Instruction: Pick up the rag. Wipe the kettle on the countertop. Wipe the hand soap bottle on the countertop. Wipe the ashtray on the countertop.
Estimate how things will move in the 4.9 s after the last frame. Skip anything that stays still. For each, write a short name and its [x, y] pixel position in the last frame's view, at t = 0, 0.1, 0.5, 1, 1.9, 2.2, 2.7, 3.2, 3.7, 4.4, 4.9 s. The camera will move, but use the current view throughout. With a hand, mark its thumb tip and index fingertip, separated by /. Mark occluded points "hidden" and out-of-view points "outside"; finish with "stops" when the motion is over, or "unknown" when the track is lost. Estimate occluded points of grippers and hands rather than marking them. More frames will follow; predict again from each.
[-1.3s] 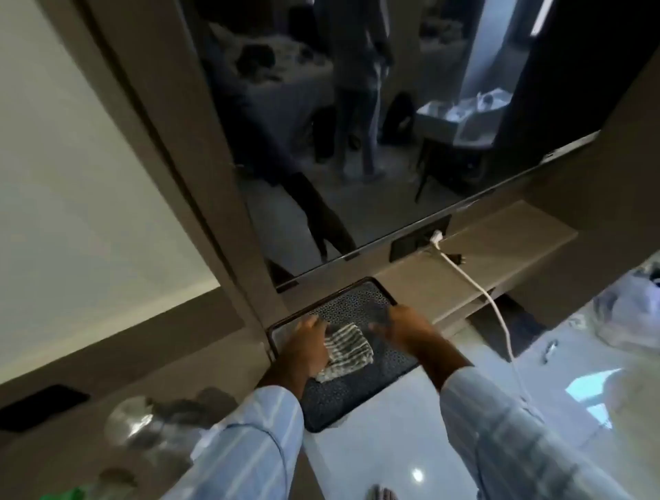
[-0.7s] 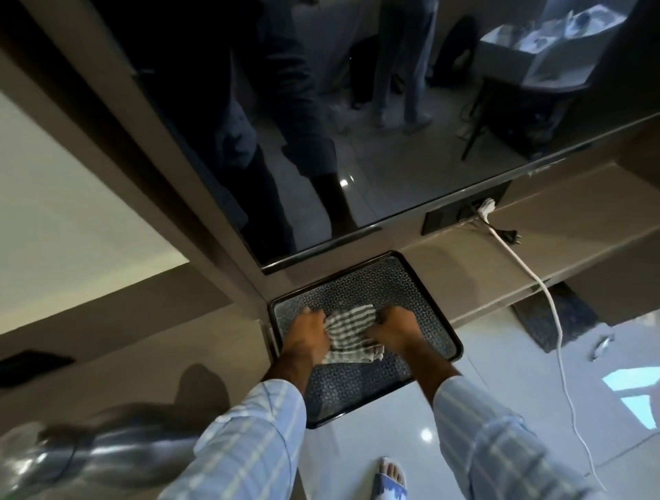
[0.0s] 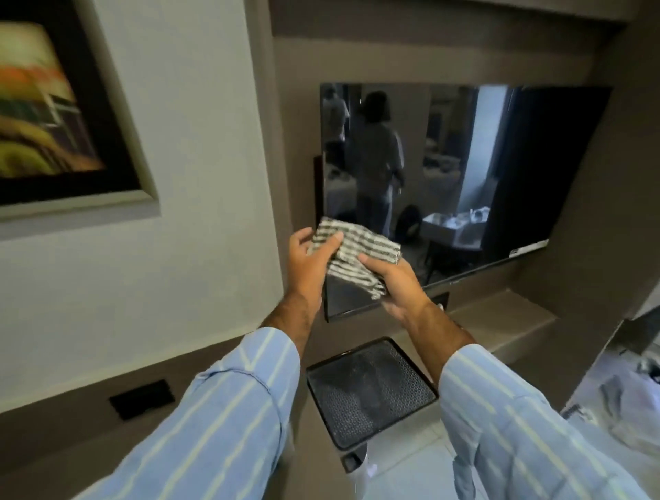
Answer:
striped checkered rag: [356, 255] [332, 227] [181, 320] [234, 414] [184, 372] [140, 410] [168, 455] outside [222, 467] outside outside
hand soap bottle with green pump: hidden hidden hidden [177, 459] [177, 459] [177, 459] [187, 457] [188, 400] [198, 382] [180, 464] [180, 467]
left hand: [338, 236]/[330, 235] [320, 221]/[326, 224] [184, 314]/[181, 308] [243, 413]/[240, 401] [185, 377]/[184, 366] [149, 428]/[145, 402] [156, 475]/[159, 439] outside [245, 493]/[250, 460] outside outside
right hand: [355, 259]/[353, 246] [336, 238]/[334, 226] [248, 316]/[260, 329] [246, 351]/[236, 346] [220, 356]/[237, 330] [186, 461]/[197, 450] [178, 471]/[184, 457] [178, 401]/[191, 389] [187, 387]/[197, 375] [170, 480]/[177, 458] outside

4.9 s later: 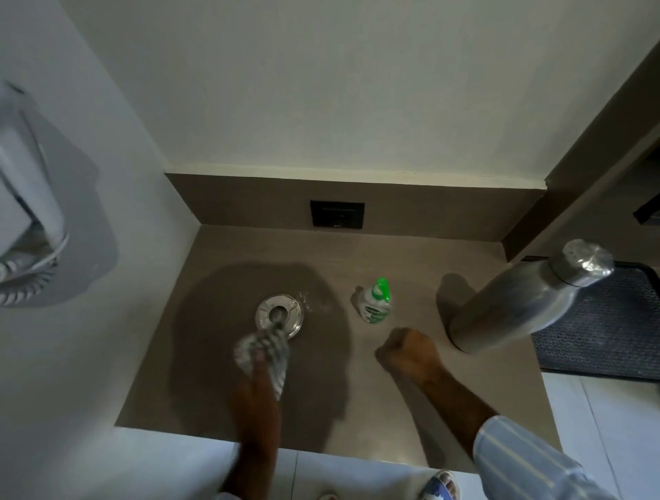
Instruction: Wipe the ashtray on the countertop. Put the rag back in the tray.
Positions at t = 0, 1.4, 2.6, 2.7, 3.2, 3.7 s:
striped checkered rag: [264, 357] [288, 314] [256, 423] [226, 397] [244, 318] outside
round steel ashtray: [279, 315] hidden [295, 315] [287, 315] [291, 337] [302, 394]
left hand: [257, 352]/[268, 357] [294, 323]/[301, 312] [254, 425]/[252, 403] [213, 392]/[217, 386] [212, 311]/[229, 293] outside
right hand: [381, 358]/[387, 359] [300, 300]/[287, 301] [306, 307]/[306, 314] [296, 305]/[300, 315] [278, 291]/[255, 309] outside

